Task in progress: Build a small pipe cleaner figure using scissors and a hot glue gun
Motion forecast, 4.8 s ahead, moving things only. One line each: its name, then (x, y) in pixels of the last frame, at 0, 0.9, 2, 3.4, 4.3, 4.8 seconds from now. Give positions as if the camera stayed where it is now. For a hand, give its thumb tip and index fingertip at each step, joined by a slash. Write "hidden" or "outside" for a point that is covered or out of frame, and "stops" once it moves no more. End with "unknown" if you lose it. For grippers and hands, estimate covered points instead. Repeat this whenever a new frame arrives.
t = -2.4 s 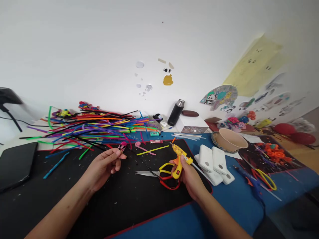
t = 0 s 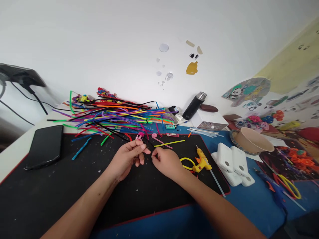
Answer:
right hand: (155, 157)/(153, 158) (149, 146)/(150, 149) (149, 145)/(150, 148) (149, 146)/(148, 148) (150, 146)/(147, 148) (152, 146)/(148, 144)

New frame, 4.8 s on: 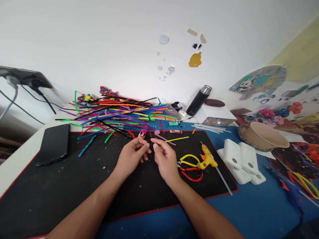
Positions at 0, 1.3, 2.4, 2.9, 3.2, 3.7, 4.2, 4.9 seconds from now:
left hand: (152, 144)/(147, 146) (154, 146)/(150, 148) (155, 146)/(150, 150) (155, 146)/(151, 150) (156, 146)/(151, 149) (155, 147)/(151, 148) (154, 143)/(151, 152) (154, 144)/(151, 152)
right hand: (154, 143)/(150, 141) (154, 142)/(152, 144) (153, 143)/(152, 146) stops

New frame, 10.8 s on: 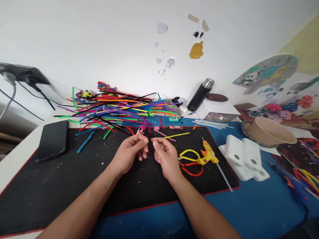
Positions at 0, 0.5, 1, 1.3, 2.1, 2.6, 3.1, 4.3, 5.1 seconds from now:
small black pipe cleaner piece: (150, 140) (150, 141) (152, 141) (152, 142) (149, 142) (145, 145) (141, 151) (143, 145) (144, 146)
left hand: (150, 139)/(147, 144) (152, 141)/(147, 147) (153, 141)/(149, 146) (154, 142)/(149, 147) (143, 141)/(141, 140) (135, 164)/(136, 160) (136, 162)/(137, 161) (142, 144)/(139, 146) (144, 147)/(144, 145)
right hand: (154, 141)/(151, 141) (152, 144)/(151, 140) (155, 141)/(153, 143) (154, 141)/(154, 145) (156, 140)/(154, 144) (149, 145)/(148, 149) (145, 151)/(144, 156) (145, 146)/(146, 150) (145, 147)/(147, 152)

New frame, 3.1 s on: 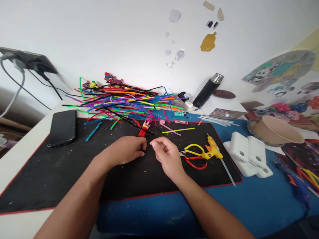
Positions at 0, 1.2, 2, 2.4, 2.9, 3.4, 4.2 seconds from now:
left hand: (142, 153)/(143, 152) (150, 135)/(146, 138) (152, 138)/(151, 136) (154, 142)/(154, 136) (156, 144)/(156, 139) stops

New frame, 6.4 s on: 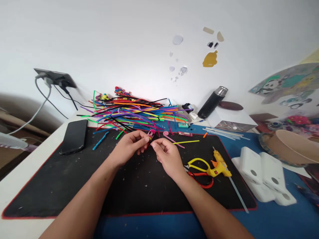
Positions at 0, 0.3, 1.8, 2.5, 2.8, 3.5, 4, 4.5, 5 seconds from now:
small black pipe cleaner piece: (151, 142) (154, 142) (156, 145) stops
left hand: (151, 138)/(147, 143) (154, 140)/(150, 145) (157, 148)/(157, 140) (157, 148)/(157, 143) (157, 148)/(156, 144) stops
right hand: (152, 142)/(153, 147) (157, 142)/(156, 147) (157, 146)/(158, 150) stops

